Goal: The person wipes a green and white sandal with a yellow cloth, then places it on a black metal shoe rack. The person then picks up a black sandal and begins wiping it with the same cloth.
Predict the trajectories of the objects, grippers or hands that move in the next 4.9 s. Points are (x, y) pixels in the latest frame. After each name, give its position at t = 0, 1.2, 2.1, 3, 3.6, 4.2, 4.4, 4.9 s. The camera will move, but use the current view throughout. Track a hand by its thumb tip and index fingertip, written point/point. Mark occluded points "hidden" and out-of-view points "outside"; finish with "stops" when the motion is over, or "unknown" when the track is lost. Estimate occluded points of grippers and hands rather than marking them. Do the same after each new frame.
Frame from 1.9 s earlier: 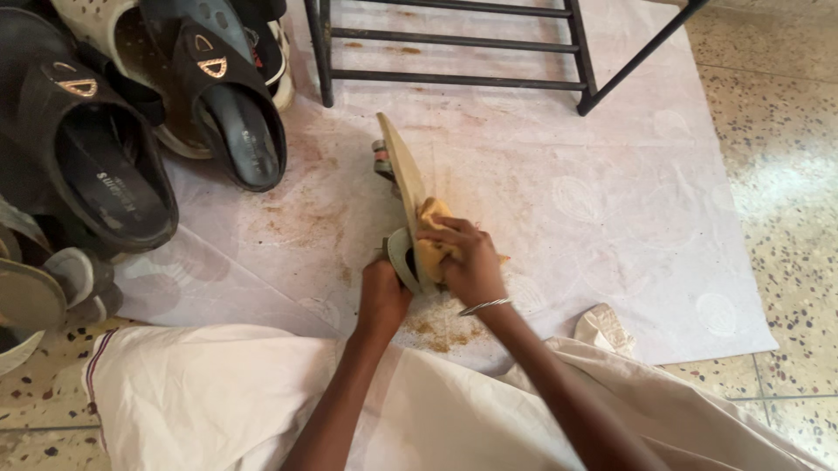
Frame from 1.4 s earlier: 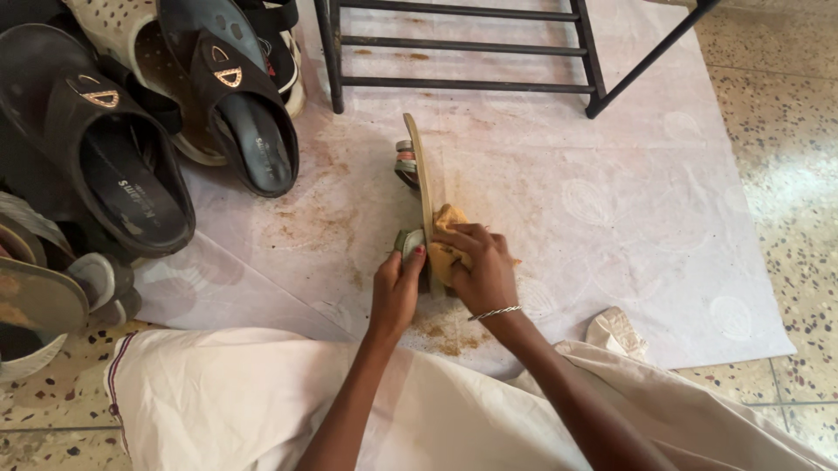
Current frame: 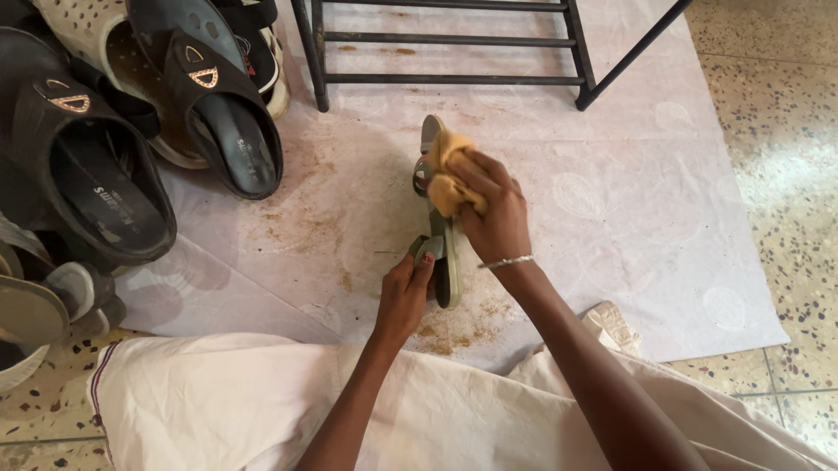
green and white sandal: (439, 220) (414, 198) (405, 204) (408, 191) (403, 194) (414, 199) stops
yellow cloth: (453, 174) (424, 253) (423, 260) (442, 211) (438, 187) (436, 142) (426, 140) (447, 212)
left hand: (429, 254)/(437, 258) (384, 241)/(393, 234) (368, 238)/(366, 246) (413, 256)/(386, 216) (420, 252)/(391, 209) (426, 271)/(394, 211) stops
right hand: (470, 204)/(452, 168) (421, 289)/(400, 252) (435, 282)/(400, 250) (462, 244)/(442, 197) (450, 205)/(435, 170) (443, 154)/(424, 124) (434, 152)/(420, 123) (460, 226)/(446, 202)

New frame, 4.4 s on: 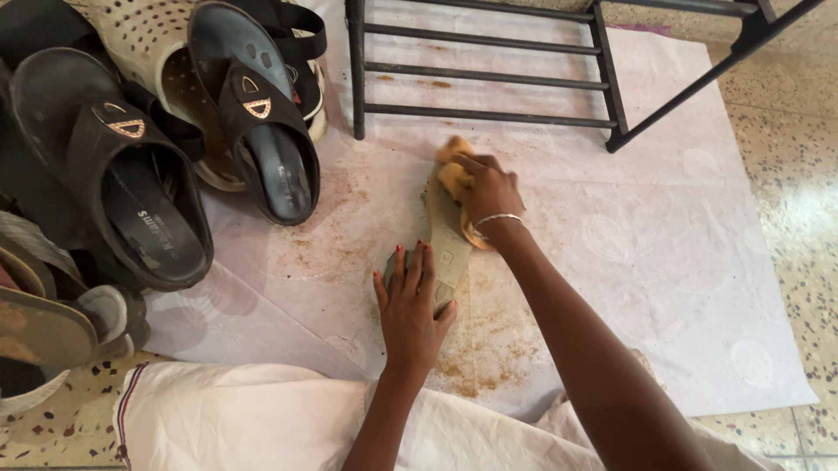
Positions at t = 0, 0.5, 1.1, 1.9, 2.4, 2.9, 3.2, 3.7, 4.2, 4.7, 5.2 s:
green and white sandal: (444, 235) (447, 236) (454, 247) (446, 260) (403, 239) (418, 248) (419, 253) (403, 242) (429, 234) (422, 230) (421, 241)
yellow cloth: (460, 177) (476, 250) (521, 187) (449, 262) (386, 328) (447, 255) (435, 318) (428, 303) (426, 251) stops
left hand: (453, 306)/(428, 246) (452, 312)/(424, 250) (444, 296)/(431, 254) (389, 279)/(419, 268) (343, 270)/(408, 258) (394, 265)/(401, 251) (379, 261)/(387, 251) (388, 270)/(366, 246) (403, 274)/(391, 242) (408, 277)/(380, 240) (403, 275)/(378, 241)
right hand: (467, 189)/(455, 160) (488, 264)/(475, 240) (548, 183)/(541, 149) (471, 303)/(449, 251) (408, 358)/(381, 322) (453, 279)/(446, 256) (457, 335)/(435, 298) (443, 338)/(415, 300) (451, 268)/(424, 232) (423, 267)/(421, 240) (412, 246)/(413, 195)

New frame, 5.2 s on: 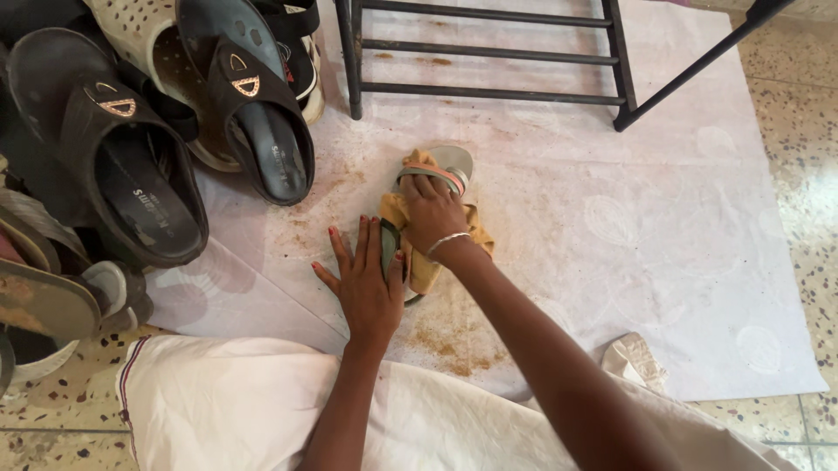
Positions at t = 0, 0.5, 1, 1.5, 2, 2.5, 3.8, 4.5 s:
green and white sandal: (416, 220) (416, 220) (417, 218) (417, 220) (417, 225) (422, 217) (438, 222) (436, 225)
yellow cloth: (426, 233) (428, 239) (423, 235) (424, 236) (431, 244) (442, 260) (493, 176) (525, 194)
left hand: (398, 254)/(374, 220) (396, 253)/(369, 221) (392, 254)/(366, 222) (388, 255)/(364, 223) (385, 251)/(366, 220) (380, 250)/(365, 225) (413, 250)/(400, 216) (412, 249)/(399, 217)
right hand: (410, 226)/(410, 174) (405, 234)/(402, 185) (401, 235)/(387, 190) (406, 233)/(384, 193) (427, 239)/(404, 202) (419, 242)/(442, 214) (477, 188)/(454, 185) (511, 217)/(491, 189)

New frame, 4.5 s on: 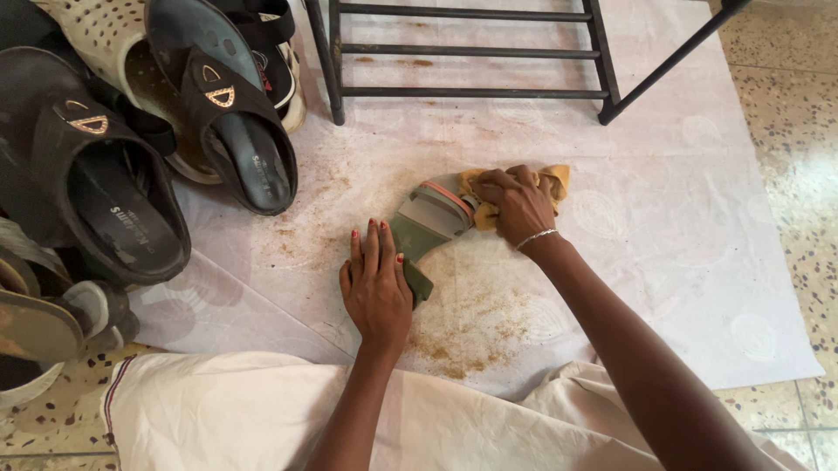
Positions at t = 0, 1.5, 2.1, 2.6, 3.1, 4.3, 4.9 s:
green and white sandal: (422, 229) (419, 237) (425, 240) (426, 245) (425, 244) (431, 244) (429, 237)
yellow cloth: (513, 194) (473, 254) (482, 254) (481, 232) stops
left hand: (398, 254)/(384, 222) (422, 292)/(388, 254) (459, 321)/(403, 259) stops
right hand: (500, 217)/(478, 190) (420, 268)/(422, 221) (414, 248)/(442, 202) (420, 226)/(421, 197) (418, 229)/(412, 197) (425, 244)/(404, 220) (439, 281)/(420, 264)

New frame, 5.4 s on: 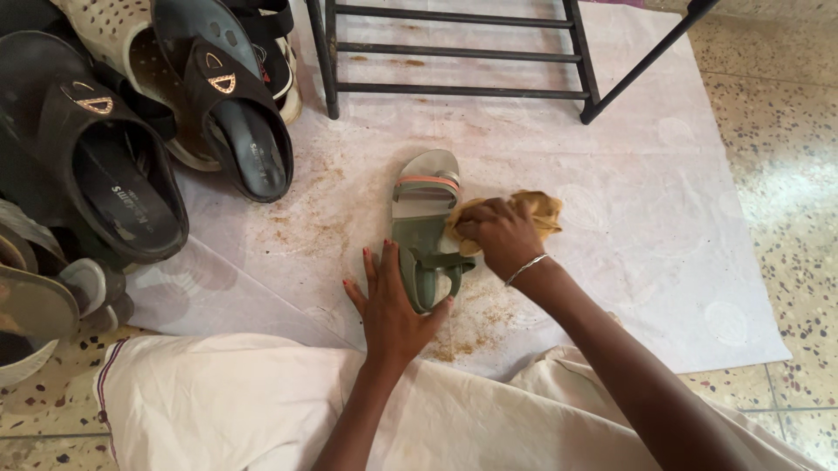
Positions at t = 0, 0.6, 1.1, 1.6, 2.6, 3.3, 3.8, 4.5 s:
green and white sandal: (423, 230) (422, 229) (423, 231) (416, 227) (408, 222) (408, 214) (412, 213) (411, 224)
yellow cloth: (513, 215) (479, 269) (474, 267) (467, 257) (480, 266) (455, 223) (462, 226) (531, 217)
left hand: (447, 302)/(391, 245) (410, 237)/(399, 246) (400, 253)/(396, 237) (433, 273)/(409, 242) (401, 261)/(397, 237) (446, 276)/(395, 228) (449, 276)/(383, 224) (454, 283)/(390, 224)
right hand: (484, 236)/(460, 231) (427, 292)/(417, 288) (441, 287)/(420, 283) (491, 252)/(464, 230) (435, 288)/(425, 269) (430, 227)/(413, 201) (412, 233)/(397, 218) (494, 224)/(489, 198)

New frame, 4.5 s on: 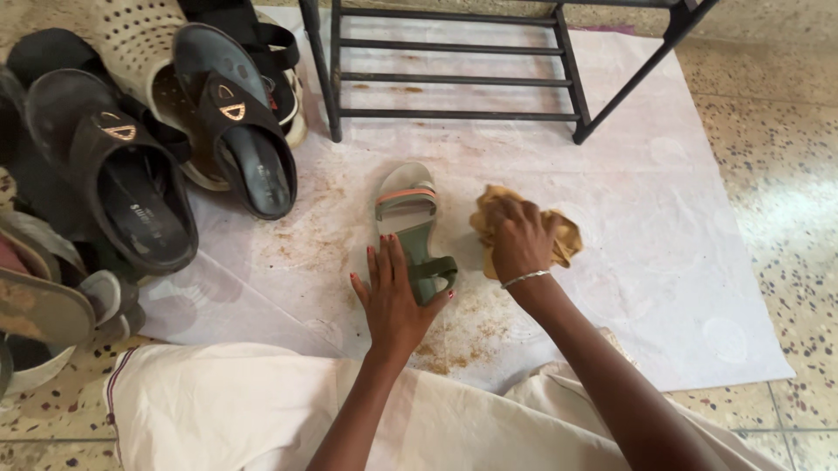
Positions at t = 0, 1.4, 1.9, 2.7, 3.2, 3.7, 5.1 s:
green and white sandal: (411, 235) (413, 232) (430, 216) (457, 181) (557, 74) outside hidden
yellow cloth: (530, 232) (549, 266) stops
left hand: (452, 292)/(390, 236) (419, 319)/(411, 258) (439, 295)/(428, 258) (475, 289)/(446, 239) (566, 224)/(597, 101) (651, 148)/outside unknown
right hand: (491, 237)/(487, 212) (436, 304)/(433, 290) (453, 287)/(453, 269) (468, 279)/(478, 233) (585, 188)/(596, 170) (665, 102)/(683, 63) outside

